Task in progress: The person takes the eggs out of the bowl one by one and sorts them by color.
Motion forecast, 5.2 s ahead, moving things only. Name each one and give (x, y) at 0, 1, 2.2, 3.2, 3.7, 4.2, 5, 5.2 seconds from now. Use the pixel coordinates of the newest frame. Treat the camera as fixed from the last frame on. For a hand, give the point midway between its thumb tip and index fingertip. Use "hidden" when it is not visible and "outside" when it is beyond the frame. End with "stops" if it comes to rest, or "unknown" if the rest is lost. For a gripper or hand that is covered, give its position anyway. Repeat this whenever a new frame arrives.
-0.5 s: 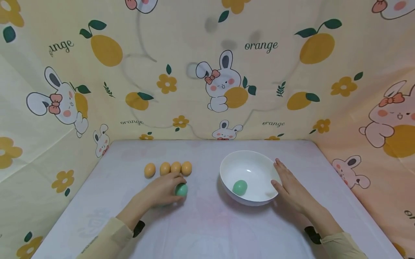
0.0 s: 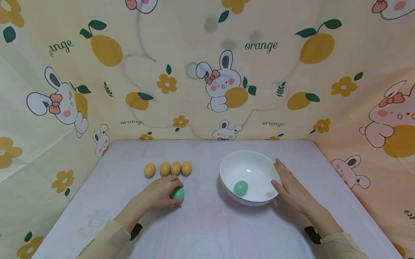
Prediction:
green egg: (241, 189) (241, 189) (241, 189) (241, 189) (242, 188) (243, 186) (248, 178) (248, 176)
left hand: (187, 195) (186, 196) (218, 180) (249, 182) (253, 186) (252, 187) (256, 179) (256, 178)

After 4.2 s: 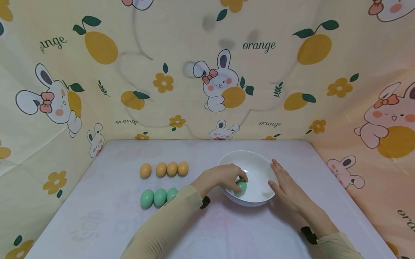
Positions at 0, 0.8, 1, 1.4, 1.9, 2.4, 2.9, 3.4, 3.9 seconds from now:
green egg: (241, 186) (246, 179) (245, 177) (239, 173) (221, 173) (204, 177) (192, 187) (188, 192) (186, 194)
left hand: (249, 188) (253, 180) (253, 178) (246, 175) (228, 173) (211, 178) (200, 187) (196, 193) (194, 194)

